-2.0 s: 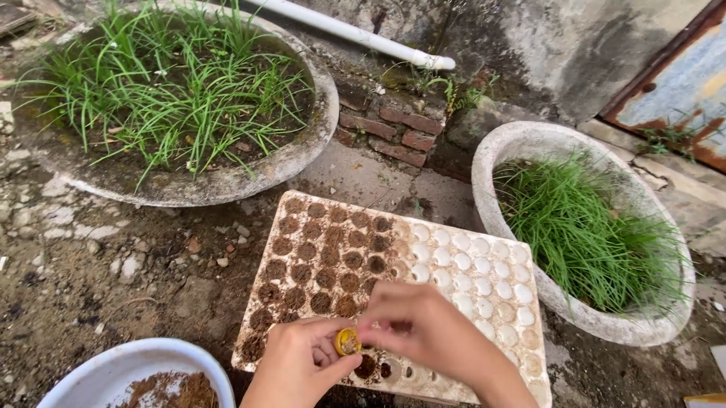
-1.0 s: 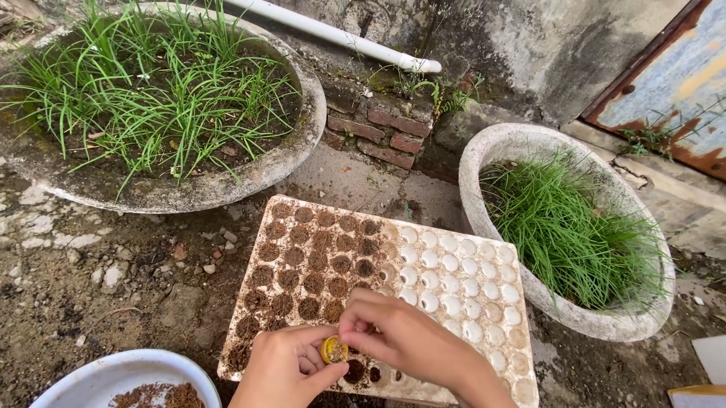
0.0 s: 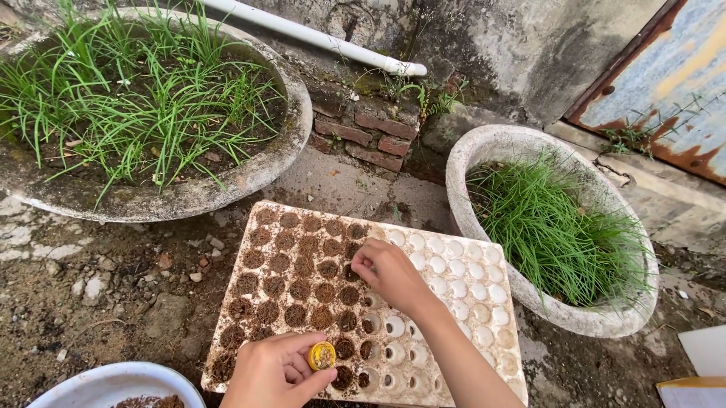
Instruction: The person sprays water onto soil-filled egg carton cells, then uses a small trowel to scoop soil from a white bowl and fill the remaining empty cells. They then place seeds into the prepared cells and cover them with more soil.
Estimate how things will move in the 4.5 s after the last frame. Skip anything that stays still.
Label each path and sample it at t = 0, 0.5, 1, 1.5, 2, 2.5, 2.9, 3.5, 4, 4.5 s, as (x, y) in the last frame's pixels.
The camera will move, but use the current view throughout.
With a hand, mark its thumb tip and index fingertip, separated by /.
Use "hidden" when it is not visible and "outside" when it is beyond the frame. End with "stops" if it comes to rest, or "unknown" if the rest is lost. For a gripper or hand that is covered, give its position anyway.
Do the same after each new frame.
small yellow seed cap: (322, 356) (324, 358) (320, 346) (311, 348) (306, 346) (303, 343) (315, 342) (313, 342) (310, 343) (303, 342)
left hand: (322, 374)/(323, 339) (325, 375)/(327, 344) (323, 368)/(319, 332) (323, 367)/(320, 331) (319, 362)/(315, 330) (314, 360)/(316, 340) (320, 360)/(314, 325) (317, 359)/(311, 326) (317, 361)/(313, 325) (314, 359)/(307, 324)
right hand: (355, 269)/(357, 272) (360, 248)/(362, 254) (355, 264)/(357, 267) (325, 357)/(322, 355) (315, 349)/(320, 348) (311, 342)/(317, 343) (354, 251)/(356, 257) (359, 247)/(363, 252) (324, 348)/(323, 343) (322, 343)/(324, 344)

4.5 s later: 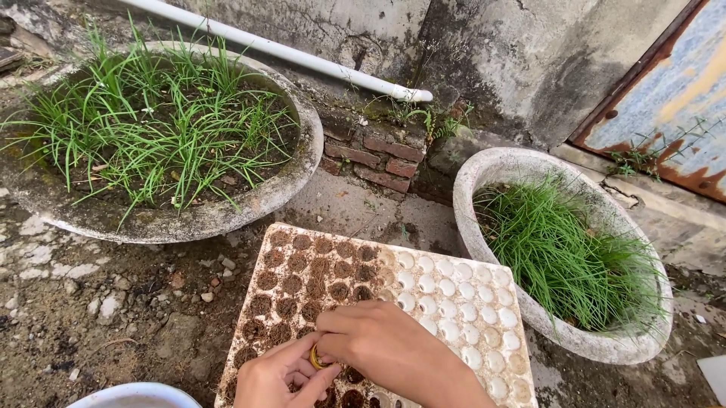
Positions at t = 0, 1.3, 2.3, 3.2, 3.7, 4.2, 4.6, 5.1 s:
right hand: (337, 358)/(339, 358) (370, 246)/(372, 246) (371, 244)/(370, 251) (370, 245)/(369, 233) (326, 359)/(319, 340) (341, 345)/(338, 329) (387, 265)/(389, 250) (364, 318)/(356, 309)

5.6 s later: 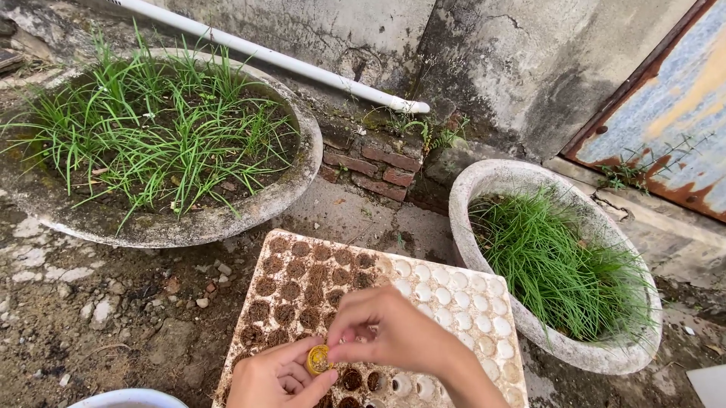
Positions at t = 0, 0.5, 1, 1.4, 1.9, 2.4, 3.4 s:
left hand: (323, 378)/(324, 348) (322, 384)/(324, 355) (314, 383)/(319, 371) (318, 382)/(319, 364) (316, 378)/(321, 352) (318, 374)/(311, 338) (313, 384)/(319, 356)
right hand: (333, 357)/(335, 352) (327, 366)/(328, 365) (323, 366)/(331, 371) (316, 363)/(327, 368) (320, 355)/(329, 356) (360, 313)/(369, 318) (317, 363)/(328, 361)

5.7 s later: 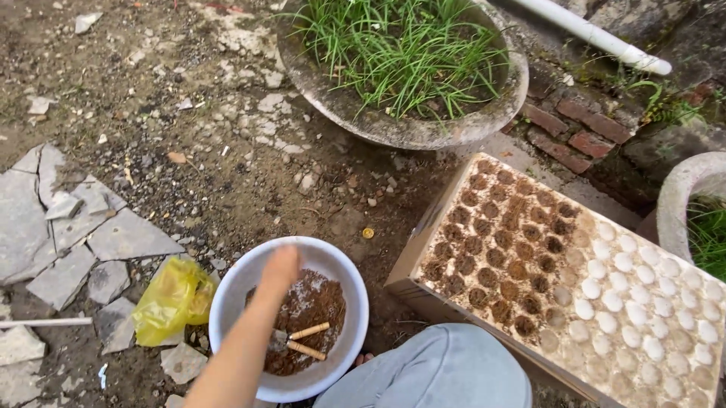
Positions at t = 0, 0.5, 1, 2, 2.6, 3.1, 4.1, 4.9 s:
wide mini trowel with wooden handle: (293, 337) (293, 351) (328, 350) (335, 311) (325, 343) (300, 310) (313, 355) (312, 329)
narrow mini trowel with wooden handle: (290, 345) (306, 354) (328, 354) (328, 326) (263, 295) (271, 354) (270, 370) (265, 397)
white plastic bowl of soil: (289, 318) (289, 318) (289, 318) (289, 318) (289, 318) (302, 314) (299, 321) (306, 333)
left hand: (298, 267)/(295, 268) (302, 358)/(305, 342) (326, 360)/(331, 348) (332, 333)/(335, 307) (265, 310)/(267, 302) (262, 371)/(268, 361) (267, 388)/(266, 380) outside

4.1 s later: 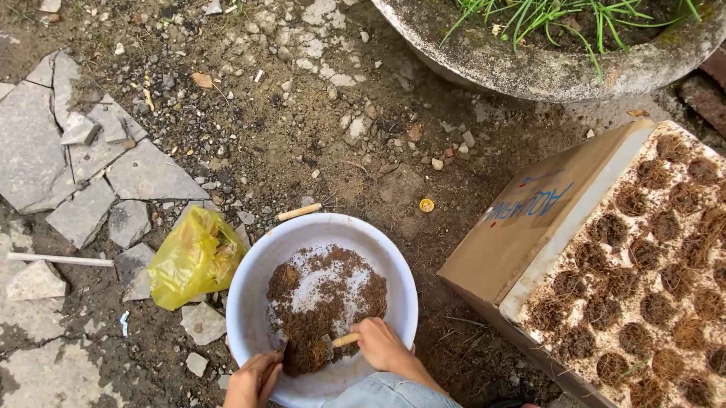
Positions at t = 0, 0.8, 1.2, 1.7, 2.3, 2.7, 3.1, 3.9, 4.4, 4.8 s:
wide mini trowel with wooden handle: (332, 343) (336, 317) (333, 330) (347, 321) (414, 300) outside outside outside outside outside
narrow mini trowel with wooden handle: (282, 352) (276, 364) (279, 337) (258, 343) (231, 279) hidden outside outside outside outside
white plastic bowl of soil: (322, 311) (326, 312) (353, 289) stops
left hand: (277, 370)/(277, 359) (266, 394)/(264, 377) (271, 370)/(268, 355) (238, 375)/(246, 355) (176, 348)/(198, 310) unknown
right hand: (364, 341)/(353, 336) (378, 326)/(361, 312) (363, 331)/(356, 324) (386, 321)/(369, 315) (490, 322)/(450, 304) outside outside outside outside outside

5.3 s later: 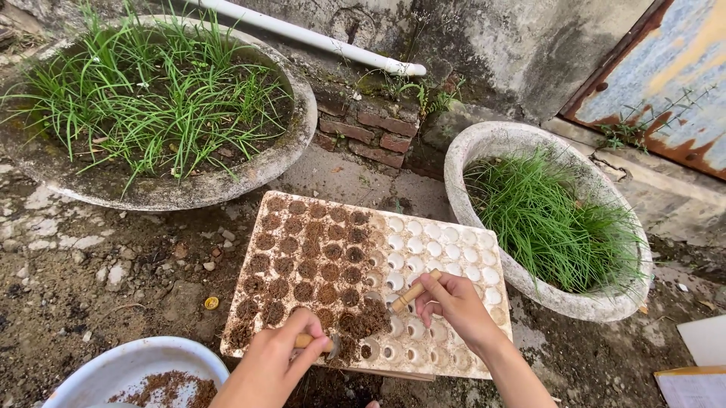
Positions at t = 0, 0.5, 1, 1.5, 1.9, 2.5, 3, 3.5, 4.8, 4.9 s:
wide mini trowel with wooden handle: (394, 308) (388, 308) (390, 308) (392, 299) (394, 294) (393, 289) (394, 287) (391, 285) (397, 279) (392, 286)
narrow mini trowel with wooden handle: (328, 346) (332, 323) (332, 322) (328, 326) (331, 328) (322, 324) (326, 310) (326, 308) (327, 325) (326, 320)
left hand: (324, 342)/(317, 343) (319, 326)/(317, 318) (315, 326)/(316, 321) (306, 323)/(305, 322) (315, 325)/(312, 325) (312, 324)/(308, 329) (312, 316)/(310, 320) (314, 316)/(313, 313) (316, 324)/(314, 322) (315, 322)/(315, 318)
right hand: (424, 277)/(413, 296) (420, 275)/(409, 288) (426, 275)/(414, 289) (430, 274)/(417, 283) (432, 271)/(421, 277) (429, 268)/(418, 277) (435, 268)/(420, 270) (433, 267)/(418, 270) (448, 268)/(433, 268) (440, 272)/(426, 275)

